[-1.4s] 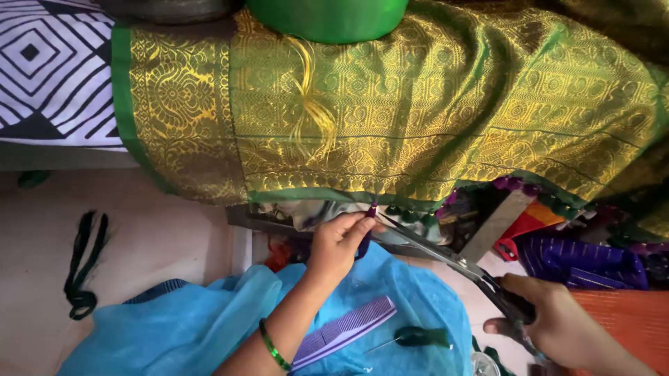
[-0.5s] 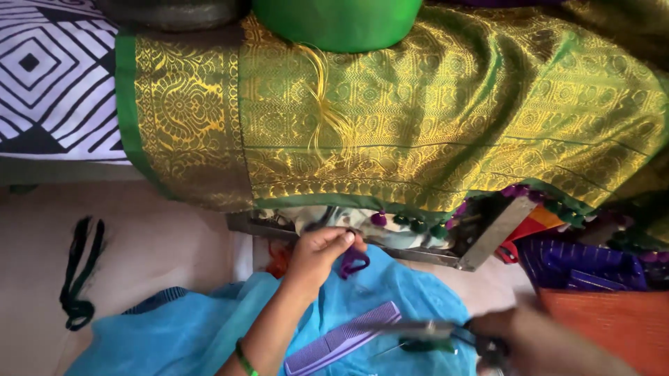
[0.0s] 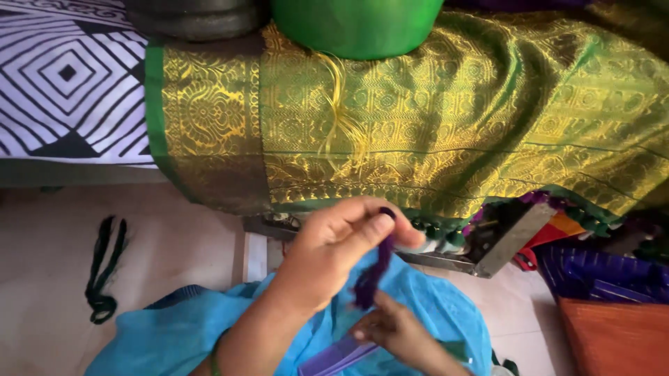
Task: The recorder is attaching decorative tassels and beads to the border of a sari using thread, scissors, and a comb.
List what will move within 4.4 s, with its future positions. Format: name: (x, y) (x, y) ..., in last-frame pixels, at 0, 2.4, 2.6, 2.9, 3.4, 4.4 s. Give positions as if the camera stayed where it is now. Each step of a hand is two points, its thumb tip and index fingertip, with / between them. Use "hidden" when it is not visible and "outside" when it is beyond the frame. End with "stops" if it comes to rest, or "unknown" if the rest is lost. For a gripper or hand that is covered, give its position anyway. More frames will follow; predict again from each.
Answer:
large black-handled scissors: hidden (518, 370) (515, 362) (660, 297) (606, 261) (634, 235)
purple thread skein with needle: (376, 266) (480, 333) stops
small purple tassel: (408, 232) (408, 232) (438, 218) (450, 194) (449, 191) (433, 177)
green and gold sari: (406, 132) (406, 132) (406, 132) (432, 136) (436, 131) (425, 128)
left hand: (386, 220)/(407, 227) (395, 231)/(409, 225) (413, 228)/(432, 211) (433, 213)/(442, 201) (438, 207)/(450, 201) (423, 201)/(433, 191)

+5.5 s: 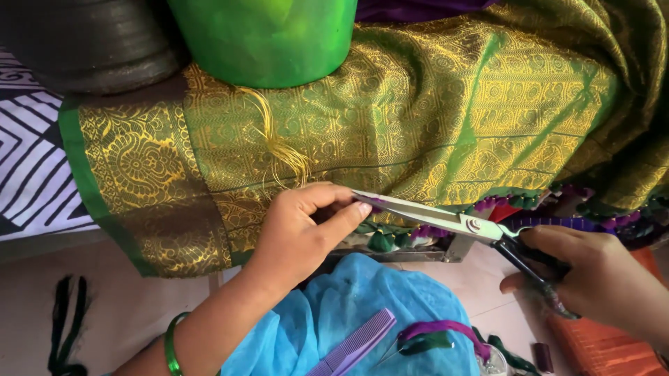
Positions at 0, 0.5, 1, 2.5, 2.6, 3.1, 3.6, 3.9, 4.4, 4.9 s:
large black-handled scissors: (476, 228) (484, 235) (447, 337) hidden hidden hidden hidden hidden hidden hidden
purple thread skein with needle: (444, 327) (444, 327) (444, 327) (394, 302) (375, 295) hidden hidden hidden (345, 301) hidden
small purple tassel: (364, 200) (363, 204) (369, 273) stops
green and gold sari: (353, 146) (355, 148) (347, 143) (345, 156) (347, 157) (343, 158) (338, 157) (339, 156) (339, 159) (334, 155)
left hand: (364, 212)/(366, 206) (365, 215)/(368, 209) (369, 255)/(381, 234) (322, 259)/(331, 263) (334, 265)/(338, 259) (344, 277)/(348, 260) (336, 266)/(336, 246) (352, 242)/(356, 249) (341, 260)/(351, 287) (353, 261)/(365, 265)
right hand: (510, 290)/(522, 253) (517, 290)/(519, 252) (503, 374)/(479, 354) (381, 271)/(371, 269) (373, 269)/(363, 269) (376, 274)/(371, 269) (365, 274)/(359, 269) (365, 285)/(354, 280) (367, 281)/(360, 285) (371, 264)/(370, 255)

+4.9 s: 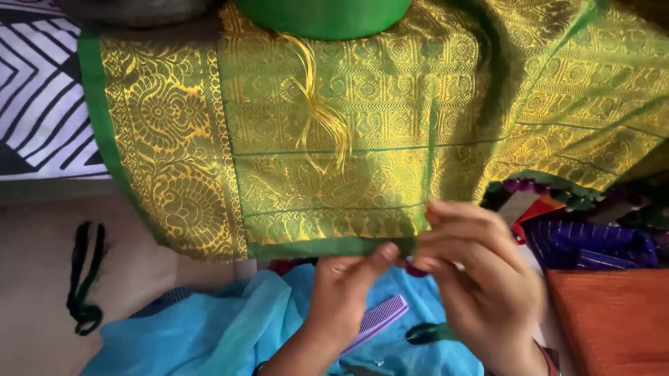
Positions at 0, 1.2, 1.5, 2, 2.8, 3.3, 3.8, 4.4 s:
purple thread skein with needle: hidden (374, 289) (379, 275) (389, 268) (390, 270) (392, 263) (395, 264) (388, 264)
green and gold sari: (385, 131) (399, 138) (407, 137) (402, 137) (403, 140) (399, 138) (395, 139) (388, 139)
left hand: (390, 250)/(402, 255) (371, 251)/(383, 266) (380, 244)/(395, 253) (384, 247)/(401, 256) (387, 251)/(405, 265) (385, 248)/(402, 257) (388, 251)/(405, 261) (381, 251)/(399, 265)
right hand: (418, 258)/(420, 250) (397, 264)/(398, 247) (429, 250)/(439, 248) (421, 242)/(427, 245) (426, 232)/(431, 233) (417, 242)/(420, 240) (426, 248)/(435, 235) (429, 246)/(429, 256)

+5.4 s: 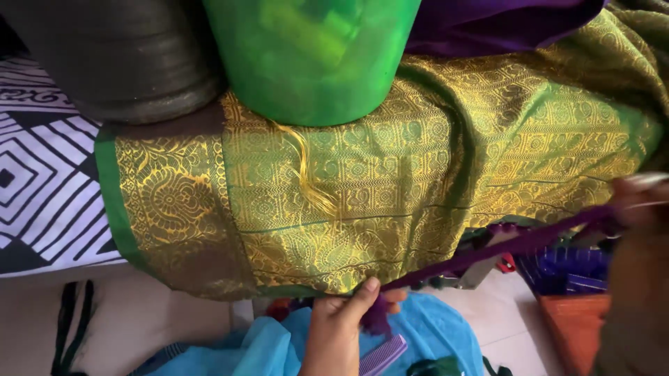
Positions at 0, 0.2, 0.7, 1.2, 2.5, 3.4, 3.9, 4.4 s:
purple thread skein with needle: (486, 254) (501, 256) (423, 285) (361, 307) (346, 316) (349, 308) (351, 331) (358, 318)
purple plastic comb: (382, 355) (382, 355) (382, 355) (382, 355) outside (420, 350) outside outside
left hand: (372, 279)/(386, 277) (369, 279)/(384, 277) (351, 310)/(362, 293) (359, 298)/(372, 302) (356, 275)/(361, 268) (358, 275)/(365, 286) (367, 287)/(375, 299) (359, 329)/(364, 329)

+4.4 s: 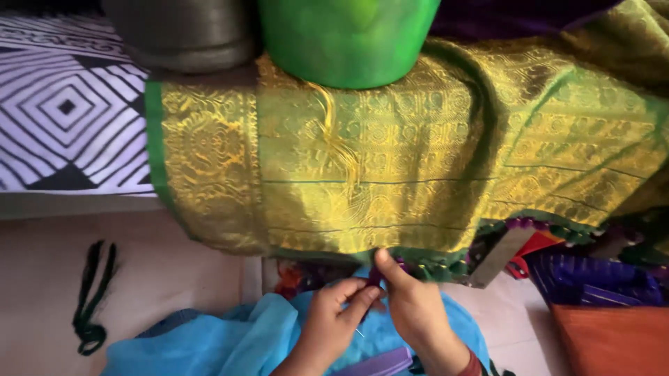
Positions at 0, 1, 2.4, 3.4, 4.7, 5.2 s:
purple thread skein with needle: (373, 280) (367, 288) hidden (359, 308) hidden hidden
left hand: (373, 288)/(378, 291) (388, 265)/(388, 272) (379, 268)/(387, 277) (387, 279)/(380, 289) (365, 275)/(367, 275) (365, 270)/(364, 264)
right hand: (388, 257)/(378, 268) (376, 154)/(366, 147) (388, 325)/(370, 284) (424, 285)/(413, 273) (402, 285)/(396, 274) (370, 257)/(363, 250)

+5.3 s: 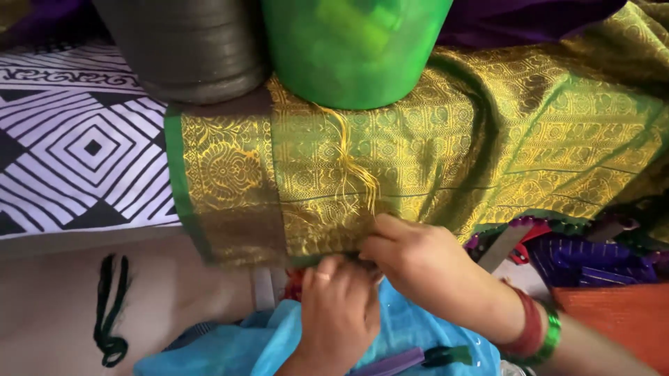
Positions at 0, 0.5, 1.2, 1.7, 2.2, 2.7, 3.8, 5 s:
left hand: (375, 280)/(373, 269) (373, 283)/(372, 278) (383, 277)/(382, 278) (370, 274)/(365, 272) (376, 280)/(369, 276) (369, 274)/(374, 282) (380, 283)/(380, 276) (383, 293)/(385, 291)
right hand: (381, 266)/(371, 258) (413, 301)/(396, 290) (400, 277)/(401, 268) (388, 275)/(384, 275) (387, 275)/(384, 274) (389, 274)/(386, 272) (403, 288)/(397, 280) (405, 263)/(403, 258)

